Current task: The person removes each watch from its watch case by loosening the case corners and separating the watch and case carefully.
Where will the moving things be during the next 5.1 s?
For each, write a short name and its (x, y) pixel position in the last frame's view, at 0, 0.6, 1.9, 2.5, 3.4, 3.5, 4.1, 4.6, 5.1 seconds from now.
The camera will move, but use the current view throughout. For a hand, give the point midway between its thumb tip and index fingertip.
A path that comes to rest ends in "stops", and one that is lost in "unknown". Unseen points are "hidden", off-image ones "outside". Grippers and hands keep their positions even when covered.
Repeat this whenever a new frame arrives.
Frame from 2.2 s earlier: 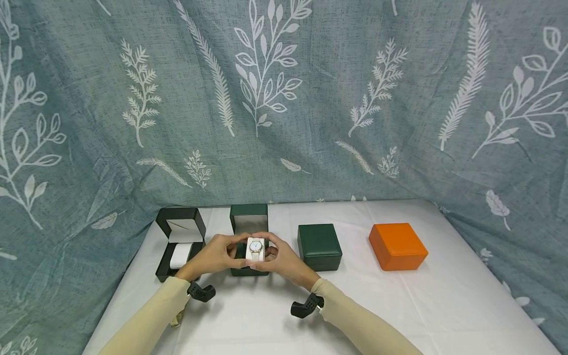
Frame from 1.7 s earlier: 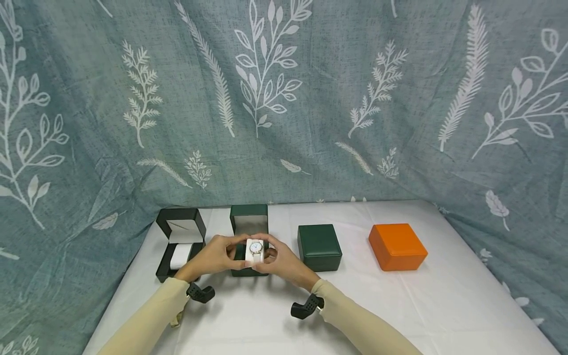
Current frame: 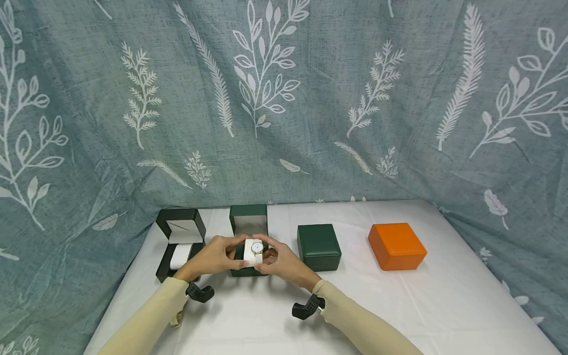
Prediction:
white-strap wristwatch: (257, 249) (258, 250) (264, 255) (261, 261) (258, 275) (257, 278) (256, 285) (254, 293) (254, 298)
white watch cushion: (251, 252) (249, 253) (244, 250) stops
left hand: (259, 247) (256, 246) (249, 244) stops
right hand: (261, 249) (263, 248) (270, 253) (268, 259) (264, 273) (263, 275) (262, 281) (261, 290) (260, 293)

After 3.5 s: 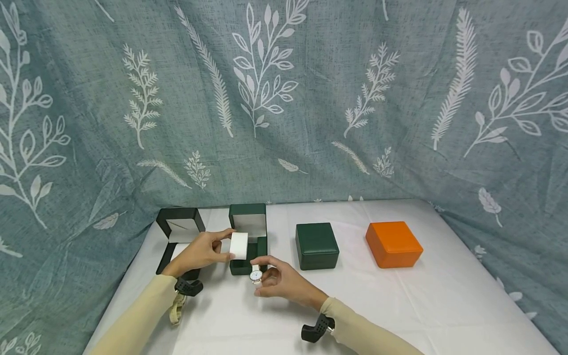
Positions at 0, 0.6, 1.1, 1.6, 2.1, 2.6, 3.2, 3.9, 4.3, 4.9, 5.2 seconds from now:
white-strap wristwatch: (256, 275) (255, 283) (253, 290) (253, 296) (253, 306) stops
right hand: (262, 273) (260, 278) (260, 287) (259, 291) (259, 292) (259, 292) (259, 291) (259, 286) (260, 280) (264, 260) (267, 254)

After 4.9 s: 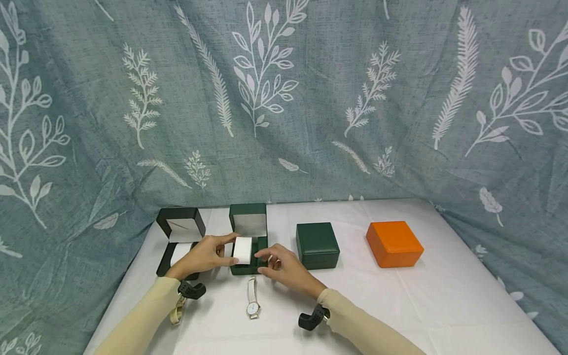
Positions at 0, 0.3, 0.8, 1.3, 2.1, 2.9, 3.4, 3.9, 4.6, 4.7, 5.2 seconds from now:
right hand: (265, 260) (267, 253) (268, 247) stops

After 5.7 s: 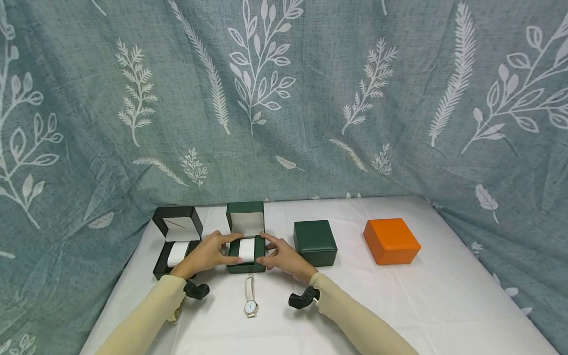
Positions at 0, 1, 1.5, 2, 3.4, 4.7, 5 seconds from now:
left hand: (251, 245) (258, 243) (269, 243) (284, 244) (302, 243) (306, 241) (306, 240)
right hand: (266, 243) (270, 243) (281, 239) (297, 237) (331, 241) stops

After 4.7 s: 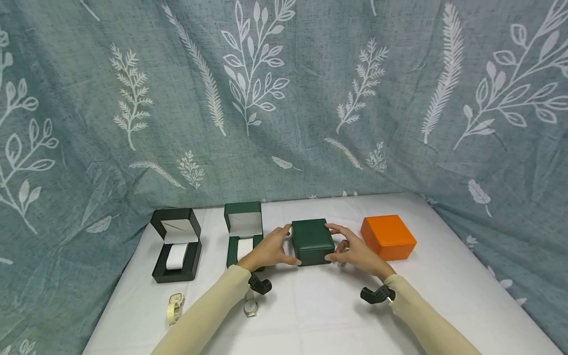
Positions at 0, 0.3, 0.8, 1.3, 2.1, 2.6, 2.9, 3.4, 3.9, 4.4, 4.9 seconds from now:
right hand: (331, 238) (331, 238) (331, 237) (330, 235) (329, 235) (329, 231) (328, 230) (328, 227) (328, 223) (328, 219) (327, 215)

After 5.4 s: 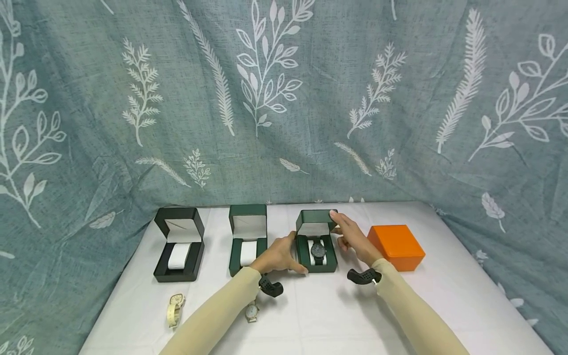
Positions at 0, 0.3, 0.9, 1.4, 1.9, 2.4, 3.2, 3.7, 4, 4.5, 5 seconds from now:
right hand: (336, 212) (339, 206) (340, 209) (341, 221) (337, 232) (335, 240) (333, 249) stops

